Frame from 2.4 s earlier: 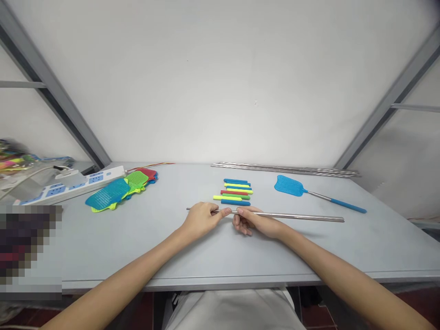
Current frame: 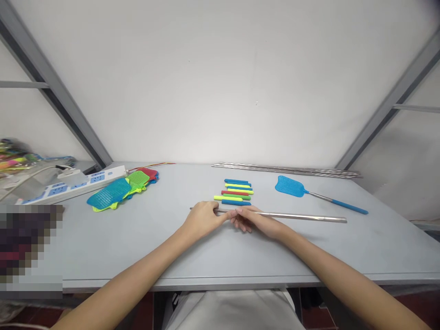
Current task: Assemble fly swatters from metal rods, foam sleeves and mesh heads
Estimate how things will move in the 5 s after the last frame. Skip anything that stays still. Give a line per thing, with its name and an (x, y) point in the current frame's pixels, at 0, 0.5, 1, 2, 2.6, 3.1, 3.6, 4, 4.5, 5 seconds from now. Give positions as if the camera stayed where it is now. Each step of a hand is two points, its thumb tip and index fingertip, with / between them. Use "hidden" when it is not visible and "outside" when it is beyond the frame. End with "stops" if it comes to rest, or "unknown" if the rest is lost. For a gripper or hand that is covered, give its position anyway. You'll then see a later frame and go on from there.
left hand: (231, 213)/(213, 219) (228, 218)/(210, 222) (231, 219)/(216, 230) (234, 215)/(220, 223) (233, 209)/(223, 217) (232, 209)/(220, 216) (232, 212)/(212, 219) (233, 216)/(215, 229) (232, 219)/(221, 231) (233, 212)/(219, 225)
right hand: (239, 207)/(233, 223) (237, 215)/(231, 233) (238, 217)/(232, 235) (239, 212)/(233, 227) (244, 199)/(240, 216) (243, 199)/(236, 214) (241, 205)/(242, 226) (241, 207)/(241, 231) (240, 211)/(239, 232) (239, 205)/(236, 226)

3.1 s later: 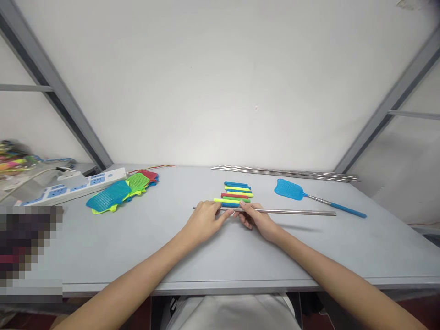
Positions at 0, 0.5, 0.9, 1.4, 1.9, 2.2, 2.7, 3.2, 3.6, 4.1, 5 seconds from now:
silver metal rod: (265, 211) (266, 216) (263, 215) (263, 216) (263, 211) (265, 211) (265, 211) (267, 212) (268, 209) (265, 198) (262, 213)
left hand: (232, 212)/(220, 219) (232, 215)/(212, 222) (233, 219)/(215, 232) (232, 221)/(221, 234) (233, 215)/(219, 228) (235, 216)/(218, 226) (235, 214)/(219, 227) (235, 216)/(221, 225) (233, 213)/(224, 222) (228, 209)/(226, 219) (245, 231)/(231, 242)
right hand: (243, 202)/(236, 217) (241, 208)/(242, 229) (241, 210)/(241, 234) (240, 213)/(239, 235) (240, 208)/(236, 229) (239, 208)/(237, 229) (240, 207)/(237, 229) (240, 209)/(238, 230) (241, 207)/(240, 221) (257, 192)/(258, 203) (274, 186)/(280, 198)

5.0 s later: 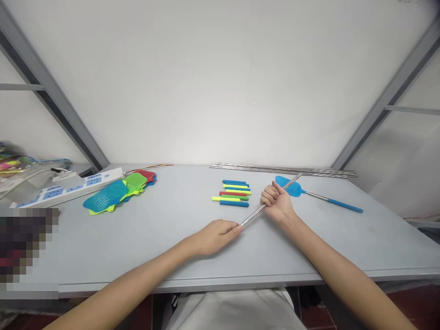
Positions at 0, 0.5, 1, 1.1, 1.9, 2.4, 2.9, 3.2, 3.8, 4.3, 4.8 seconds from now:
silver metal rod: (260, 210) (256, 214) (256, 216) (257, 216) (268, 197) (267, 200) (266, 199) (268, 201) (269, 202) (268, 202) (264, 206)
left hand: (243, 228)/(229, 239) (241, 232)/(229, 245) (240, 232)/(230, 248) (240, 233)/(231, 248) (231, 208)/(230, 222) (234, 213)/(226, 224) (232, 214)/(225, 225) (230, 219)/(225, 229) stops
right hand: (272, 184)/(278, 195) (268, 188)/(274, 201) (266, 191)/(272, 205) (267, 191)/(273, 205) (289, 178)/(295, 190) (284, 180)/(290, 190) (282, 179)/(288, 190) (283, 178)/(286, 191) (285, 179)/(283, 195) (282, 181)/(280, 197) (277, 187)/(278, 199)

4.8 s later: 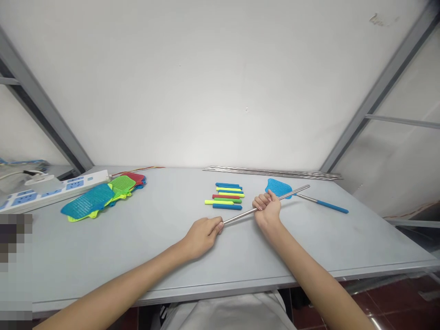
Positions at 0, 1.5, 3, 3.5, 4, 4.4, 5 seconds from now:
silver metal rod: (256, 209) (252, 214) (256, 207) (261, 205) (276, 212) (275, 212) (269, 214)
right hand: (269, 190)/(270, 202) (265, 196)/(270, 205) (271, 185)/(271, 199) (275, 183)/(272, 200) (288, 188)/(281, 212) (286, 190)/(278, 212) (278, 195)/(270, 215)

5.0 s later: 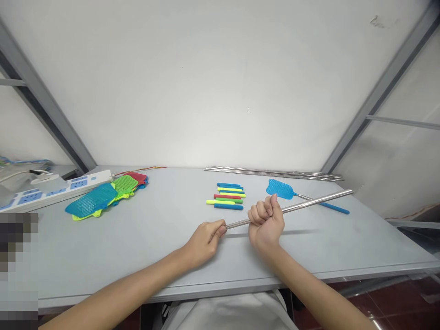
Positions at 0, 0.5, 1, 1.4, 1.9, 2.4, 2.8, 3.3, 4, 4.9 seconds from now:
silver metal rod: (269, 214) (264, 211) (263, 205) (259, 208) (259, 209) (254, 207) (251, 207) (261, 206) (267, 209) (264, 208)
left hand: (225, 227)/(220, 241) (227, 224)/(222, 239) (225, 217)/(226, 231) (230, 222)/(225, 230) (227, 221)/(222, 229) (226, 219)/(223, 228) (224, 218)/(221, 228) (227, 222)/(221, 233) (228, 230)/(220, 241) (225, 226)/(216, 239)
right hand: (279, 196)/(271, 215) (275, 192)/(268, 209) (272, 188)/(269, 203) (265, 191)/(267, 203) (260, 194)/(263, 206) (257, 192)/(258, 200) (279, 188)/(281, 190) (309, 176)/(313, 182) (331, 167)/(331, 183) (329, 168)/(326, 186)

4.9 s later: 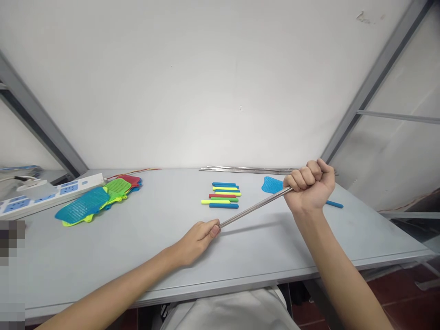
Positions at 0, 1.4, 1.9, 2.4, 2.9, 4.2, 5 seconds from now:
silver metal rod: (258, 205) (228, 209) (227, 211) (227, 212) (227, 215) (226, 217) (217, 213)
left hand: (220, 226)/(211, 239) (214, 216)/(208, 225) (212, 217)/(207, 226) (212, 216)/(206, 227) (213, 218)/(204, 231) (215, 218)/(207, 233) (217, 214)/(197, 225)
right hand: (319, 162)/(317, 181) (269, 185)/(271, 197) (273, 186)/(272, 201) (274, 188)/(271, 203) (281, 189)/(276, 209) (273, 191)/(269, 208) (260, 192)/(259, 207)

